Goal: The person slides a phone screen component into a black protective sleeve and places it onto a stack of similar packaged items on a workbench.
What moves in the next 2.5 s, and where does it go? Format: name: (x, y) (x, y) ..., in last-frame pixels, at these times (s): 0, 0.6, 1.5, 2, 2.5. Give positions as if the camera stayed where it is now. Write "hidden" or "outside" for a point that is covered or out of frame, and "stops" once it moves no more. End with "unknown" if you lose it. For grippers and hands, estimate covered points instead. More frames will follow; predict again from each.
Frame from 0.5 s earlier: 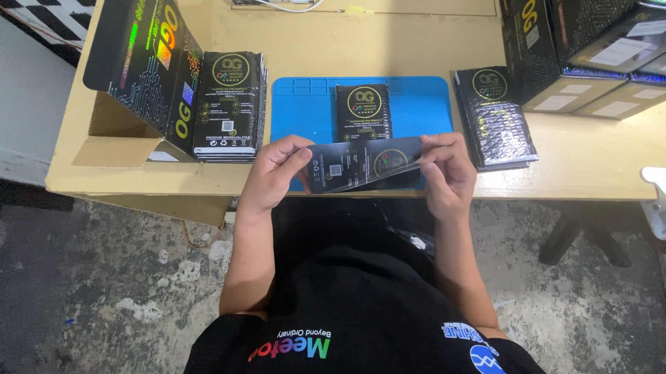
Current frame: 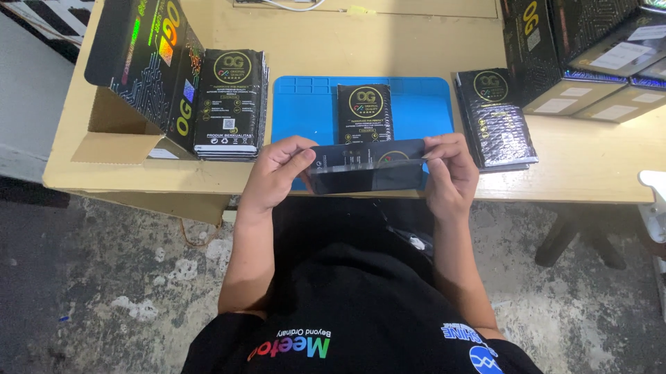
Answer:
screen protector with black printed backing: (367, 166) (369, 164) (368, 165) (365, 159) (347, 113)

